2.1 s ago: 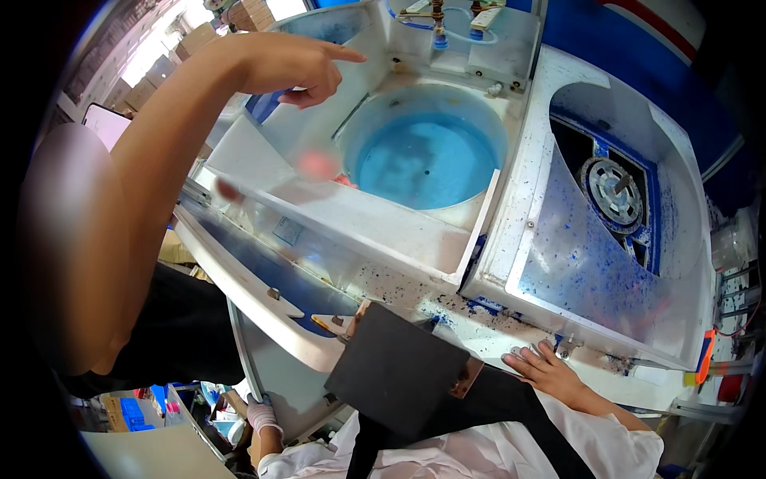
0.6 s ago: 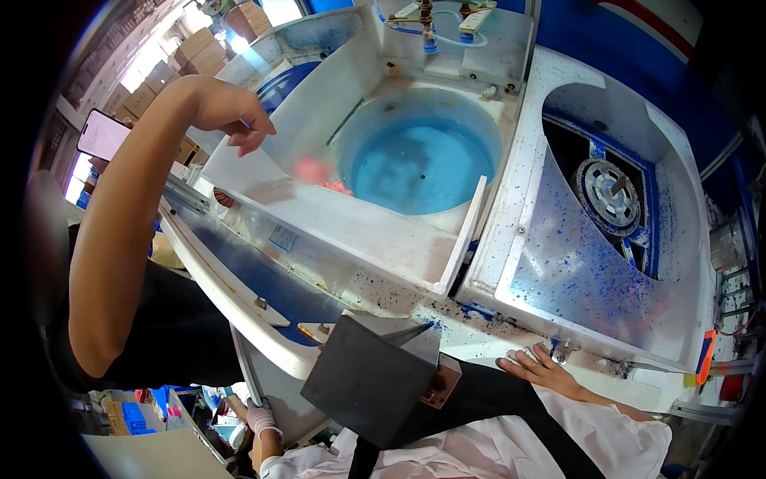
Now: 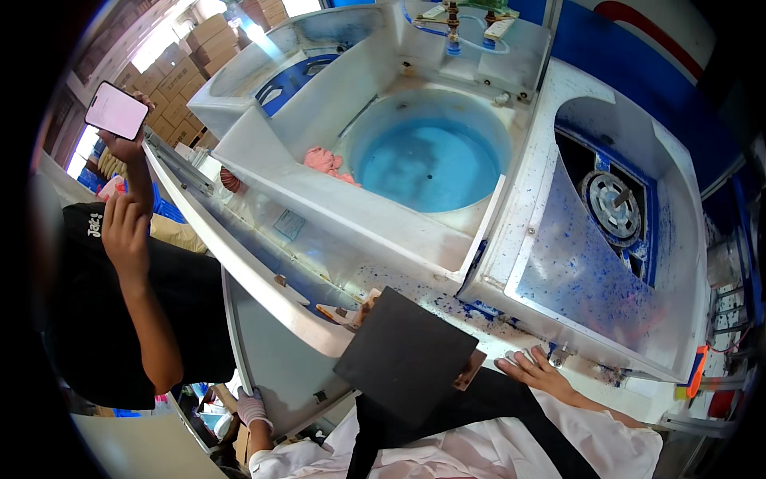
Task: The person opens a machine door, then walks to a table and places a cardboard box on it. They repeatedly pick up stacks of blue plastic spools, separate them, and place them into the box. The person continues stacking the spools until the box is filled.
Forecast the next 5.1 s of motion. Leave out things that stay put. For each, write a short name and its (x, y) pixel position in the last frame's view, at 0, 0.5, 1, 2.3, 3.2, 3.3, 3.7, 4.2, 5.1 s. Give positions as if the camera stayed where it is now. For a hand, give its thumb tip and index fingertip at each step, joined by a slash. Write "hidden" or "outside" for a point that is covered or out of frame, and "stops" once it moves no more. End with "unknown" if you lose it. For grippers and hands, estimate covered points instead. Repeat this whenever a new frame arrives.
grey metal machine cabinet door: (285, 359) (283, 352) (264, 337) (264, 343) (268, 347) (268, 346) (268, 346) (267, 345) (267, 336)

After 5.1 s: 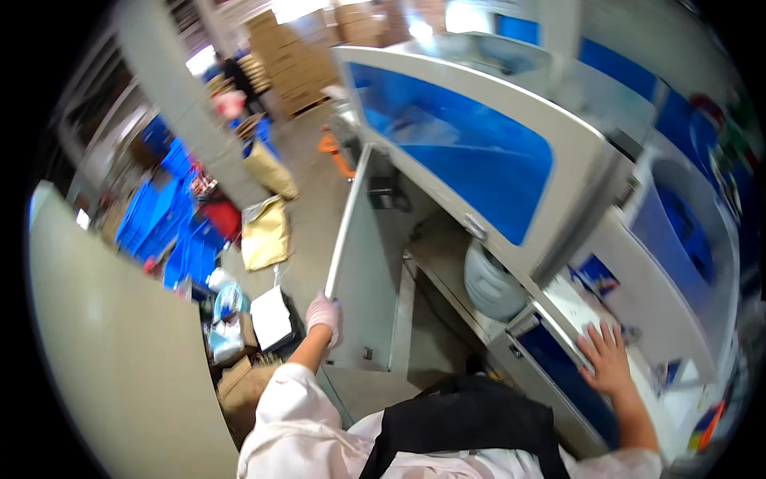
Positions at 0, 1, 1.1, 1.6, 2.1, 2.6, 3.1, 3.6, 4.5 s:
grey metal machine cabinet door: (367, 266) (362, 268) (354, 275) (377, 275) (379, 276) (379, 264) (380, 251) stops
left hand: (334, 302)/(323, 299) (333, 302)/(322, 301) (330, 309)/(320, 307) (327, 304)/(315, 298) (322, 304)/(307, 293) (320, 308)/(306, 301) (322, 313)/(307, 306) stops
right hand: (582, 372)/(580, 339) (584, 376)/(582, 345) (584, 374)/(579, 343) (581, 366)/(577, 335) (577, 372)/(574, 340) (578, 374)/(573, 345) (579, 385)/(573, 361) (570, 402)/(566, 381) (582, 380)/(573, 356)

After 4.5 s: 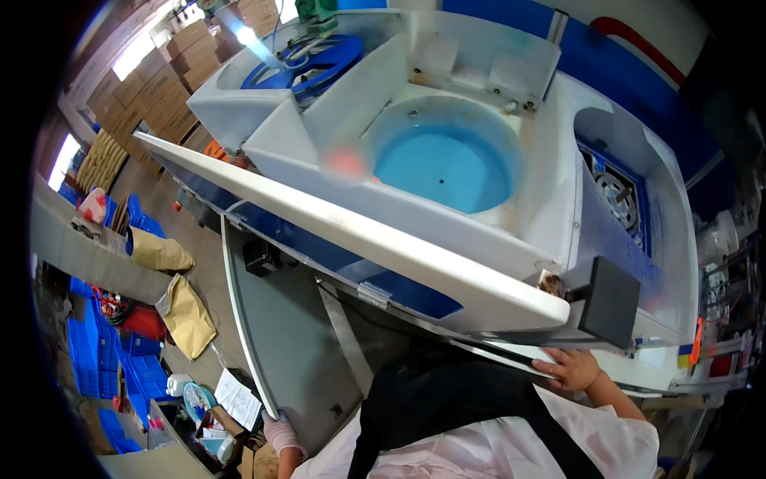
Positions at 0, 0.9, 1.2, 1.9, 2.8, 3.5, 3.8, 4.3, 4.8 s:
grey metal machine cabinet door: (287, 338) (293, 346) (291, 340) (332, 335) (338, 292) (307, 267) stops
left hand: (282, 410)/(264, 410) (278, 412)/(262, 409) (283, 411)/(263, 408) (358, 359)/(357, 349) (444, 326)/(450, 313) (238, 370)/(245, 368) (210, 357)/(213, 356) (169, 330)/(172, 330) (161, 289)/(162, 288)
right hand: (551, 378)/(534, 366) (550, 383)/(541, 370) (552, 378)/(537, 362) (546, 374)/(536, 354) (499, 384)/(484, 374) (242, 344)/(242, 341) (194, 291)/(190, 286) (161, 284)/(163, 284) (156, 258)/(159, 256)

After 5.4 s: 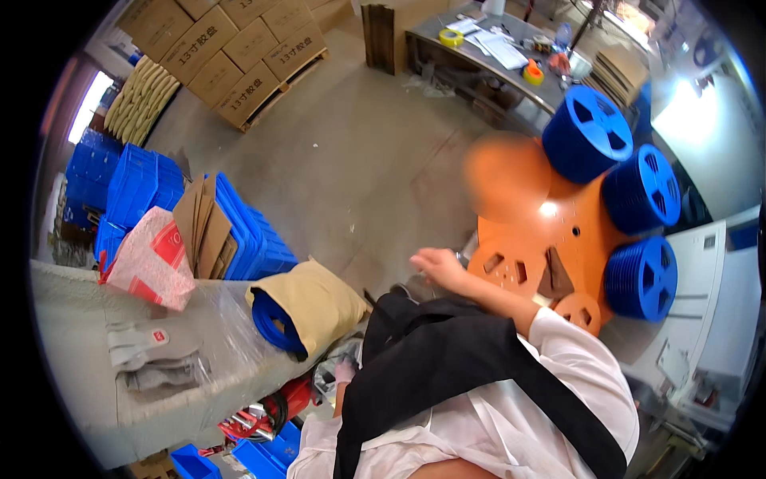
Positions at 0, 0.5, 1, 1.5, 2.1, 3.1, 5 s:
left hand: (356, 359)/(356, 358) (314, 252)/(315, 255) (293, 142)/(294, 148) (272, 112)/(272, 119) (302, 21)/(304, 23) outside outside
right hand: (416, 261)/(421, 269) (475, 194)/(484, 192) (409, 116)/(414, 117) (335, 50)/(338, 51) (344, 19)/(347, 22) outside unknown

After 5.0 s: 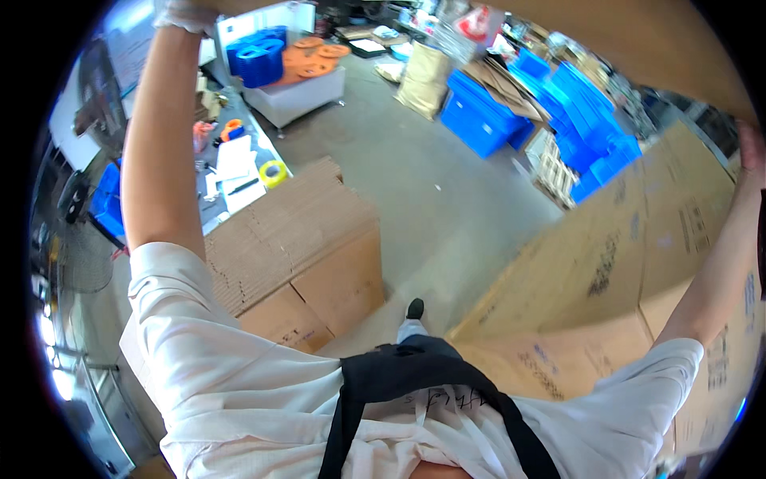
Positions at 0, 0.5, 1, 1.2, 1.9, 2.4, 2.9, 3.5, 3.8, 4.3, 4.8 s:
open brown cardboard box: (622, 42) (412, 11) (363, 43) (353, 65) (297, 95) (297, 95) (297, 95) (297, 95) (297, 95) (297, 95) (289, 95)
left hand: outside (305, 3)/(302, 5) (300, 51)/(298, 54) (306, 83)/(305, 87) (263, 139)/(257, 132) (379, 181)/(384, 186) (351, 184)/(352, 191) (365, 188)/(367, 191) (364, 191)/(366, 192) (383, 174)/(385, 178) (373, 143)/(374, 150)

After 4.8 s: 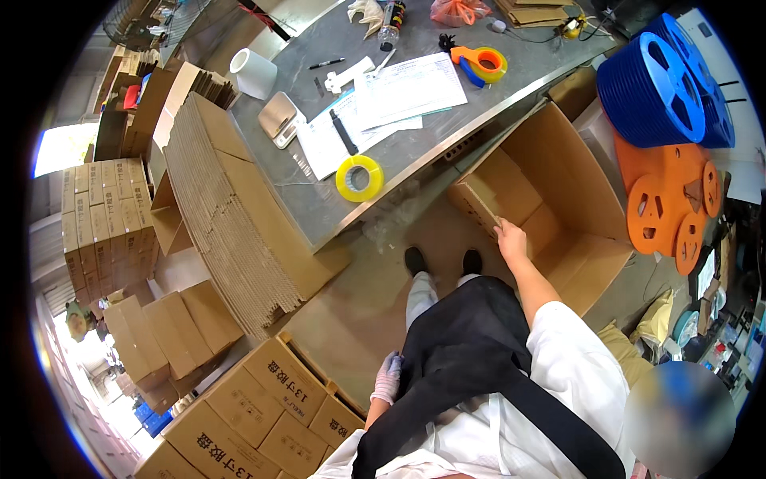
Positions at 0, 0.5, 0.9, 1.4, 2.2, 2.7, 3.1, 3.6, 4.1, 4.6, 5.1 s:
open brown cardboard box: (545, 206) (539, 214) (539, 227) (531, 223) stops
stack of blue plastic spools: (657, 90) (657, 90) (657, 90) (657, 90) (654, 84) (649, 86) (687, 131) (691, 259) (711, 280) (724, 290) (721, 299)
left hand: (396, 358)/(398, 352) (433, 380)/(432, 372) (444, 383)/(442, 375) (482, 393)/(483, 394) (558, 359)/(554, 354) (573, 355)/(564, 353) (561, 345)/(558, 343) (546, 302)/(538, 292) (672, 276)/(672, 252) (697, 326)/(696, 287) (638, 290)/(611, 262)
right hand: (496, 228)/(499, 220) (480, 227)/(482, 215) (479, 250)/(489, 220) (582, 320)/(585, 304) (646, 138)/(640, 126) (637, 138)/(630, 125) (672, 188)/(666, 170) (752, 294)/(742, 290) (751, 325)/(742, 321) (719, 370)/(711, 354) (717, 376)/(711, 362)

